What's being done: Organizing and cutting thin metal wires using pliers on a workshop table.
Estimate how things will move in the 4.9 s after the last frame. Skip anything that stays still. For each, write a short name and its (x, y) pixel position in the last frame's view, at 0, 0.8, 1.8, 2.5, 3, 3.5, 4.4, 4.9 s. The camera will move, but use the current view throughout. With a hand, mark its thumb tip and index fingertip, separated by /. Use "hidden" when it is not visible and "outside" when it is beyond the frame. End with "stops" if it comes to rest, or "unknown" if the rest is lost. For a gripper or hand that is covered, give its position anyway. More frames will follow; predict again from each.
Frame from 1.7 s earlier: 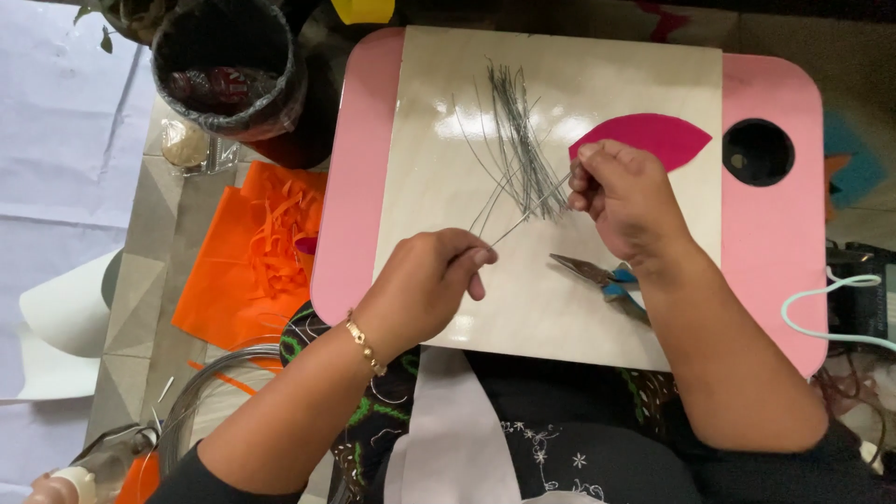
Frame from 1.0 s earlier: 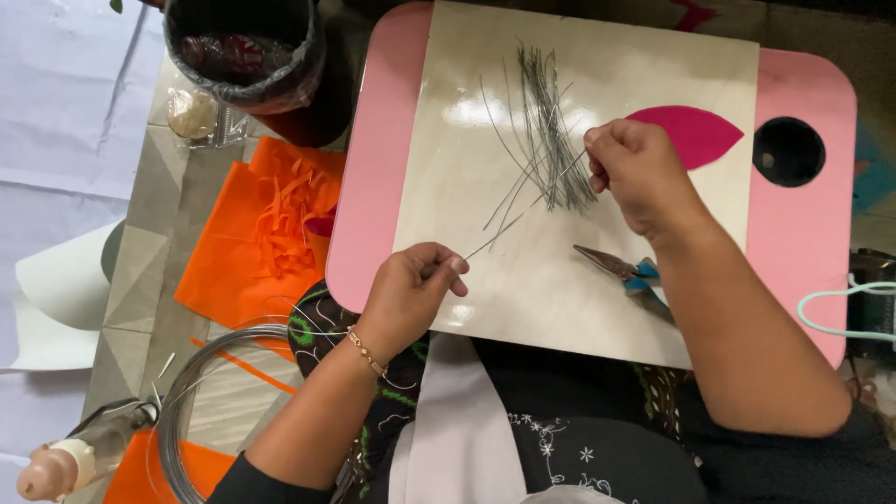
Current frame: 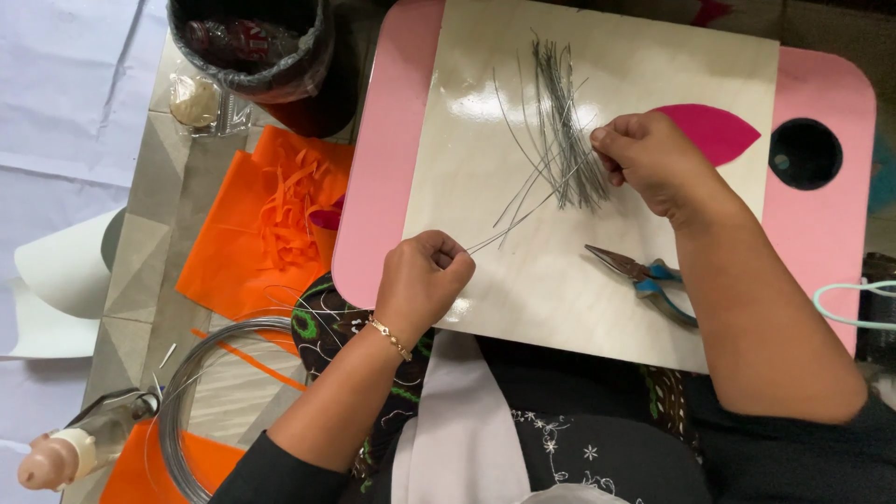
blue-handled needle-nose pliers: (647, 276) (644, 278) (584, 280) (546, 259) (546, 260) (548, 261) (554, 274) (552, 274)
thin metal wire strand: (536, 209) (530, 222) (610, 183) (594, 171) (596, 167) (601, 162) (628, 191) (631, 180)
left hand: (464, 264)/(464, 266) (470, 269)/(473, 276) (525, 244)/(523, 256) (512, 238)/(512, 244) (513, 238)/(514, 244) (518, 238)/(518, 242) (523, 260)/(521, 262) (524, 261)/(523, 264)
right hand: (597, 136)/(595, 158) (628, 311)/(671, 239) (613, 322)/(582, 274) (569, 292)/(547, 284) (563, 298)/(569, 311) (560, 302)/(565, 306) (544, 313)/(548, 251) (532, 313)/(546, 277)

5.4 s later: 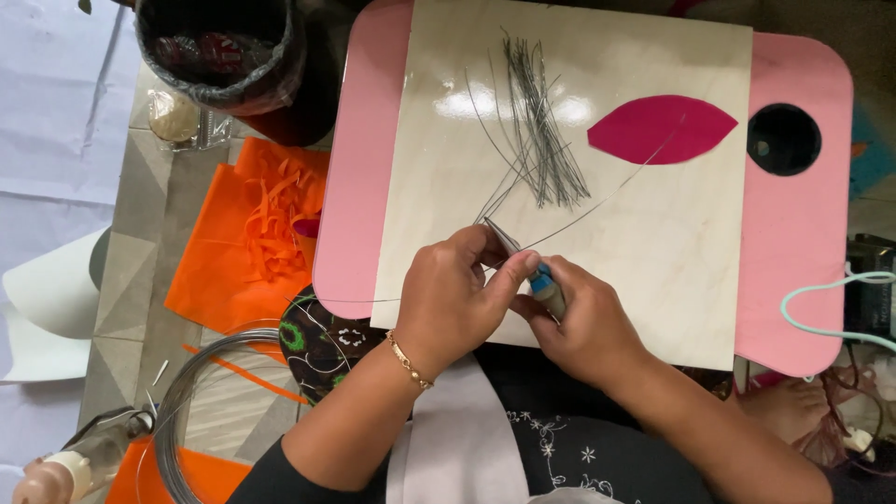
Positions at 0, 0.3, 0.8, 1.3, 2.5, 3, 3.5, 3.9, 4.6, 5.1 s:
blue-handled needle-nose pliers: (536, 274) (536, 274) (540, 271) (581, 243) (488, 317) (596, 284) (646, 275) stops
thin metal wire strand: (616, 192) (613, 183) (584, 176) (603, 172) hidden hidden hidden hidden hidden hidden
thin metal wire strand: hidden hidden hidden hidden hidden (490, 192) (503, 222) (500, 222) (431, 242) (522, 234)
left hand: (529, 256)/(505, 260) (532, 255)/(510, 261) (534, 250)/(513, 260) (503, 246)/(506, 251) (442, 139)/(453, 137) (470, 187)/(483, 187) (473, 222)/(485, 225) (480, 223)/(490, 228) (362, 290)/(364, 292) (452, 308)/(452, 321)
right hand: (512, 304)/(526, 282) (512, 302)/(526, 287) (518, 290)/(528, 282) (559, 265)/(564, 257) (522, 331)/(506, 277) (608, 296)/(613, 269) (515, 218)/(516, 208) (503, 218)/(509, 208) (503, 179)/(504, 187) (602, 132)/(600, 160)

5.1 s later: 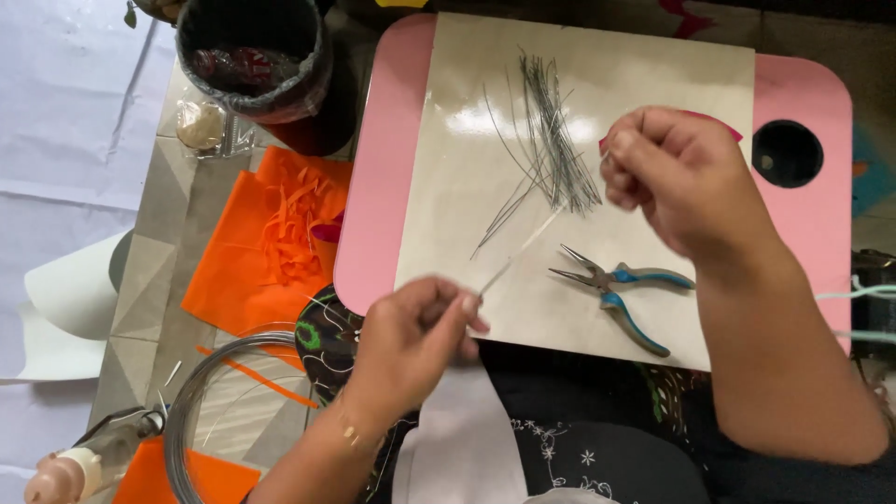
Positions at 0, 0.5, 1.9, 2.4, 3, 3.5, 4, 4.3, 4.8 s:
blue-handled needle-nose pliers: (610, 287) (610, 287) (610, 287) (609, 293) (546, 272) (510, 256) (508, 247) (512, 251) (516, 253)
thin metal wire strand: (539, 232) (538, 185) (538, 189) (548, 174) (552, 161) (550, 157) (547, 156) (559, 153) (569, 156)
left hand: (472, 302)/(471, 315) (470, 234)/(474, 242) (465, 240)/(466, 245) (471, 237)/(476, 247) (474, 226)/(476, 235) (472, 230)/(474, 234) (479, 230)/(481, 234) (482, 235)/(483, 241) (487, 235)/(487, 243)
right hand: (614, 138)/(613, 164) (598, 126)/(594, 136) (591, 163)/(614, 130) (625, 328)/(637, 292) (572, 305)/(543, 273) (539, 283)/(508, 254) (529, 278)/(524, 281) (520, 292)/(527, 289) (519, 295)/(528, 288)

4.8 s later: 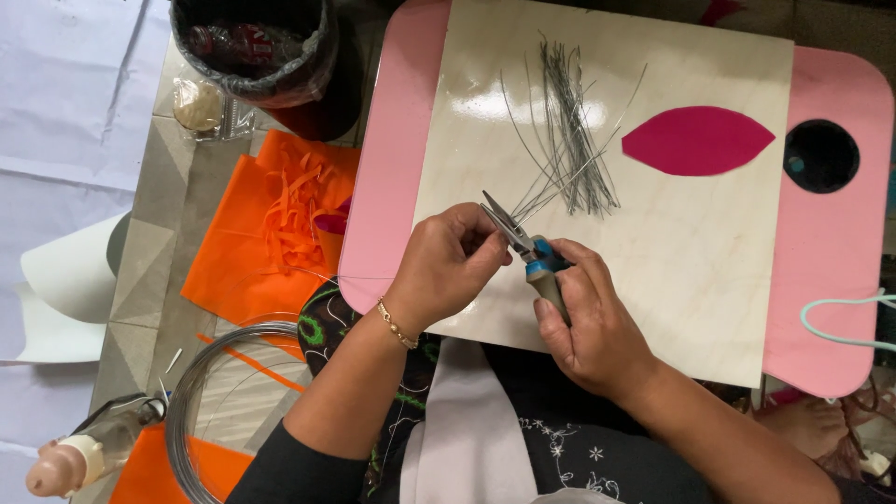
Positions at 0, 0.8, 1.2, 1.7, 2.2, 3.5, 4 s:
blue-handled needle-nose pliers: (536, 260) (541, 262) (544, 259) (542, 257) (546, 258) (553, 241) (563, 269)
thin metal wire strand: (596, 157) (605, 151) (610, 147) (611, 148) (618, 157) (603, 155) (577, 178)
left hand: (503, 238)/(503, 246) (505, 240)/(505, 246) (508, 238)/(509, 244) (521, 235)/(515, 235) (523, 233)/(516, 236) (513, 245)/(513, 246) (502, 209)/(501, 207)
right hand: (536, 303)/(544, 294) (539, 304)/(553, 296) (529, 300)/(555, 277) (520, 293)/(548, 246) (519, 271)/(540, 250) (557, 254)/(564, 253) (583, 289)/(573, 263)

